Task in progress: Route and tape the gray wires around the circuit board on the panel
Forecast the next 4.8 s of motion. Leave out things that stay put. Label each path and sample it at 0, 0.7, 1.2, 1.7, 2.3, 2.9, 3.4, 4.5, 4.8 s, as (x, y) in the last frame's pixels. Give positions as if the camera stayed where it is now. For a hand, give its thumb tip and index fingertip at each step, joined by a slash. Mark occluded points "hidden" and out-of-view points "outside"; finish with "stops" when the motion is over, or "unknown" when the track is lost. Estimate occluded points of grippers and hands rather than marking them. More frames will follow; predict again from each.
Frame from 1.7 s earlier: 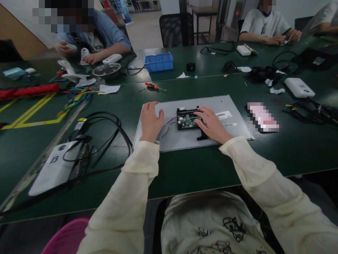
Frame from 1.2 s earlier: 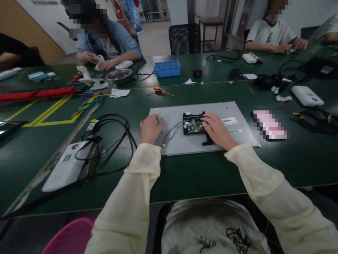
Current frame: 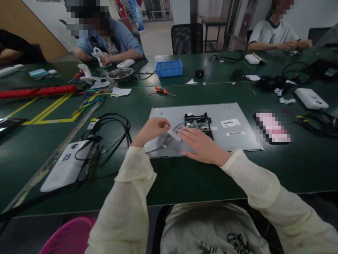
long white tape strip: (174, 134) (175, 136) (174, 134) (175, 136) (175, 136) (173, 134) (176, 134) (164, 125) (160, 123)
short white tape piece: (214, 128) (214, 128) (214, 128) (214, 128) (214, 128) (214, 125) (212, 127) (224, 122) (224, 122)
left hand: (170, 128)/(171, 129) (173, 133)/(171, 134) (173, 136)/(170, 134) (169, 131)/(168, 133) (168, 132)/(167, 133) (176, 126)/(175, 125) (176, 137)/(181, 134) (187, 114)/(188, 111) (190, 114)/(189, 111)
right hand: (184, 154)/(177, 136) (179, 159)/(175, 146) (179, 159)/(175, 144) (180, 160)/(178, 147) (182, 158)/(178, 148) (214, 128)/(210, 124) (214, 129)/(213, 129) (201, 138)/(195, 129) (201, 137)/(195, 128)

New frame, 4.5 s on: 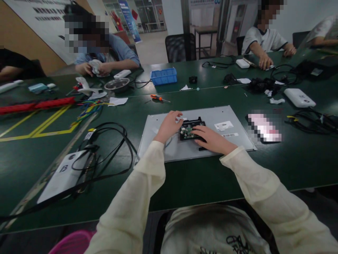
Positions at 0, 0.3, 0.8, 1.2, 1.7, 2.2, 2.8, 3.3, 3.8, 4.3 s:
left hand: (182, 120)/(183, 117) (186, 119)/(185, 116) (187, 119)/(186, 115) (187, 119)/(188, 118) (179, 114)/(180, 112) unknown
right hand: (196, 142)/(191, 134) (196, 141)/(190, 133) (196, 141)/(190, 133) (196, 140)/(190, 133) (196, 140)/(189, 133) (196, 140)/(190, 133) (196, 141)/(190, 133) (196, 121)/(193, 117) (186, 117)/(181, 114) (182, 116)/(183, 118)

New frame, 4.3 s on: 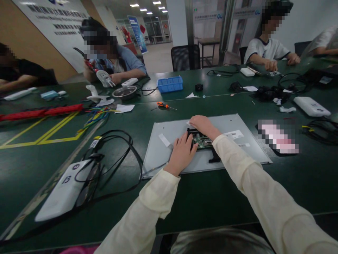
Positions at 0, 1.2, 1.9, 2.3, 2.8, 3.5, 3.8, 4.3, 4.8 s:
short white tape piece: (228, 134) (228, 134) (228, 134) (228, 134) (228, 134) (228, 134) (228, 134) (229, 136) (220, 135)
left hand: (197, 145)/(194, 136) (197, 145)/(194, 136) (198, 145)/(194, 136) (198, 145)/(194, 136) (198, 145)/(195, 135) (198, 145)/(195, 136) (198, 145)/(195, 135) (206, 151)/(209, 140) (209, 153)/(211, 141)
right hand: (191, 124)/(191, 126) (191, 127)/(190, 124) (193, 120)/(191, 120) (197, 127)/(194, 128) (197, 128)/(194, 130) (203, 121)/(200, 123) (227, 129)/(223, 126) (233, 136)/(230, 135) (224, 134)/(222, 131)

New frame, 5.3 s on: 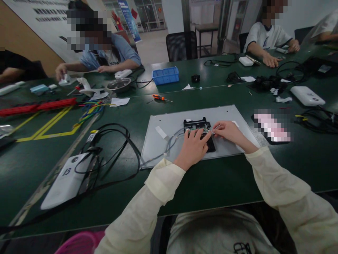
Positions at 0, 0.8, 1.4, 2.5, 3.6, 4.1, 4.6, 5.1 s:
long white tape strip: (161, 132) (161, 132) hidden (172, 141) (176, 144) stops
left hand: (206, 143)/(211, 133) (206, 144)/(211, 133) (166, 125)/(164, 116) (168, 134)/(168, 133) (175, 143)/(174, 143) (175, 143)/(173, 141) (173, 141)/(170, 138) (171, 137)/(170, 137)
right hand: (213, 131)/(213, 130) (213, 133)/(211, 133) (215, 127)/(214, 129) (209, 131)/(204, 128) (179, 166)/(176, 154) (181, 169)/(176, 155) (184, 171)/(177, 156) (185, 167)/(179, 156)

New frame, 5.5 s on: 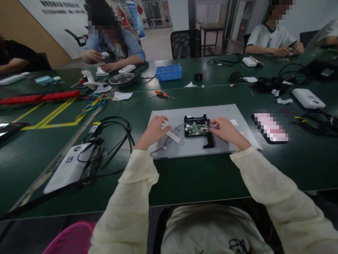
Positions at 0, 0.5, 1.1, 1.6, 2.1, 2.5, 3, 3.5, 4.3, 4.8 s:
long white tape strip: (173, 136) (172, 135) (165, 130) (161, 125) (157, 121) stops
short white tape piece: (210, 128) (211, 130) (223, 125) (221, 124) (221, 124) (221, 124) (221, 124) hidden hidden hidden
left hand: (171, 127)/(169, 122) (168, 130)/(170, 129) (160, 123)/(163, 119) (186, 115)/(186, 112) (187, 114)/(188, 114) (185, 110)/(185, 109) (182, 118)/(181, 112) (173, 131)/(173, 124) (193, 127)/(190, 115) (194, 132)/(190, 121)
right hand: (211, 128)/(209, 125) (213, 131)/(213, 130) (226, 120)/(225, 117) (202, 137)/(195, 129) (201, 135)/(194, 129) (201, 134)/(193, 129) (202, 134)/(196, 127) (218, 125)/(217, 119) (221, 123)/(218, 121) (220, 123)/(217, 122)

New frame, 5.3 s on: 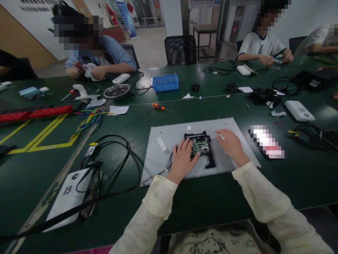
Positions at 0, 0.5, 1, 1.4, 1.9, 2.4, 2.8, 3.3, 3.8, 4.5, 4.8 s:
small white tape square: (189, 128) (189, 128) (189, 128) (188, 128) (199, 130) (212, 134) stops
right hand: (217, 136)/(214, 133) (189, 131)/(188, 128) (195, 125)/(195, 124) (190, 129)/(191, 130) (213, 128)/(211, 129) (222, 140)/(219, 135) (223, 142)/(221, 141) (224, 138)/(221, 136) (216, 135)/(215, 134) (214, 134)/(214, 134) (212, 131)/(211, 131)

